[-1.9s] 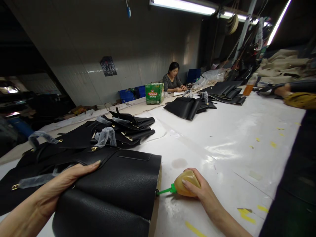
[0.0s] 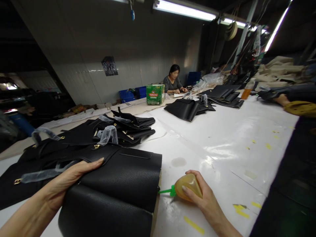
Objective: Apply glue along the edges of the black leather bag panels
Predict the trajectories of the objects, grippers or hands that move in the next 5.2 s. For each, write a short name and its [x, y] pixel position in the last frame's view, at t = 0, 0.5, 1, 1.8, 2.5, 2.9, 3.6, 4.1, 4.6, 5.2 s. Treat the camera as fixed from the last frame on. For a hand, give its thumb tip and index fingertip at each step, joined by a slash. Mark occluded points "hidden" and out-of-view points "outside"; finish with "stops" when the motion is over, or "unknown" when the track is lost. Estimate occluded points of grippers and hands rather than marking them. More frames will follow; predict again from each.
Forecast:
black leather bag body: [115, 193] [114, 194] [114, 193] [113, 199] [111, 204] [111, 203] [109, 206] [108, 205] [108, 205] [104, 211]
glue squeeze bottle with green nozzle: [187, 188] [188, 196] [188, 191] [186, 195] [185, 209] [185, 210] [180, 228] [183, 206] [184, 196] [184, 211]
left hand: [107, 162]/[106, 167] [107, 162]/[106, 166] [106, 163]/[107, 166] [105, 165]/[109, 167] [101, 169]/[106, 170] [101, 169]/[104, 169] [99, 171]/[104, 170] [98, 168]/[104, 168] [98, 169]/[103, 168] [95, 177]/[99, 174]
right hand: [185, 186]/[188, 176] [185, 190]/[188, 179] [186, 190]/[189, 178] [183, 195]/[186, 183] [183, 205]/[186, 191] [182, 208]/[186, 193] [178, 222]/[181, 203] [181, 205]/[185, 192] [182, 196]/[186, 184] [182, 206]/[187, 195]

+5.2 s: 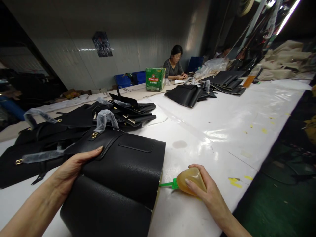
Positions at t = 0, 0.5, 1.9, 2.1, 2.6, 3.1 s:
black leather bag body: [115, 183] [112, 193] [109, 209] stops
glue squeeze bottle with green nozzle: [190, 182] [186, 204] [191, 217] [192, 218] [191, 229] [188, 227]
left hand: [103, 155]/[106, 152] [93, 171]/[97, 167] [83, 195]/[91, 192] [82, 197]/[91, 187] stops
right hand: [189, 178]/[191, 169] [186, 197]/[188, 182] [190, 219]/[192, 197] [191, 220]/[192, 198] [191, 230]/[191, 204] [188, 226]/[188, 200]

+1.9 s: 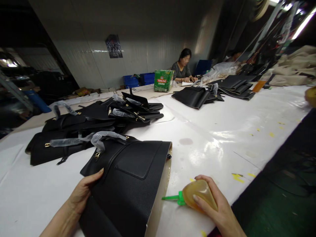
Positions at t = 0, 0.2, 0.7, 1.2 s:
glue squeeze bottle with green nozzle: [197, 196] [198, 197] [196, 204] [194, 203]
right hand: [197, 196]/[198, 182] [197, 197]/[198, 182] [197, 203]/[197, 187] [194, 200]/[194, 184]

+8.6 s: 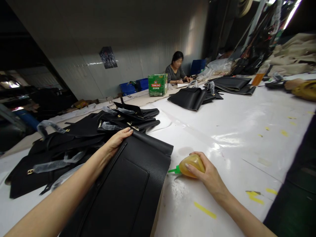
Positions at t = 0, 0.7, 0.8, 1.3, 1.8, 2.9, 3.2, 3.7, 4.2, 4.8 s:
black leather bag body: [124, 187] [126, 186] [127, 187] [126, 190] [124, 190] [121, 197] [120, 200] [122, 202] [123, 194] [122, 186]
glue squeeze bottle with green nozzle: [191, 166] [187, 181] [188, 173] [191, 182] [191, 191] [185, 220] [182, 231] outside [182, 202] [181, 206]
left hand: [134, 133]/[133, 130] [134, 133]/[134, 130] [135, 133]/[134, 130] [135, 133]/[134, 131] [132, 133]/[132, 131] [129, 133]/[127, 132] [127, 134]/[125, 133] [126, 133]/[123, 134] [127, 132]/[125, 132] [128, 132]/[125, 132]
right hand: [188, 163]/[191, 157] [185, 173]/[186, 164] [186, 170]/[188, 162] [187, 184]/[189, 174] [189, 185]/[191, 173] [183, 215]/[186, 197] [178, 229]/[182, 207] [176, 231]/[179, 209] [178, 203]/[182, 189] [178, 201]/[182, 188]

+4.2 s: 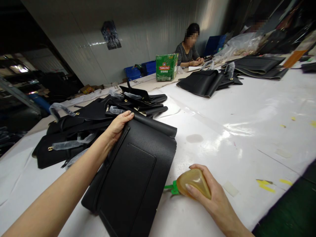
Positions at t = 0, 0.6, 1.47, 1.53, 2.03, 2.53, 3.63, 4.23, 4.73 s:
black leather bag body: [133, 172] [132, 166] [132, 162] [131, 162] [128, 164] [125, 173] [124, 172] stops
glue squeeze bottle with green nozzle: [192, 184] [190, 188] [191, 170] [189, 174] [190, 181] [184, 209] [187, 204] [188, 200] [185, 206]
left hand: [136, 115]/[133, 115] [136, 116]/[134, 115] [134, 115]/[133, 112] [133, 115]/[133, 112] [132, 114]/[129, 113] [126, 114]/[123, 114] stops
right hand: [188, 185]/[191, 173] [188, 184]/[191, 172] [187, 172]/[191, 162] [186, 173]/[189, 163] [185, 181]/[190, 170] [182, 206]/[187, 190] [183, 204]/[189, 187] [186, 198]/[190, 183] [181, 207]/[185, 188]

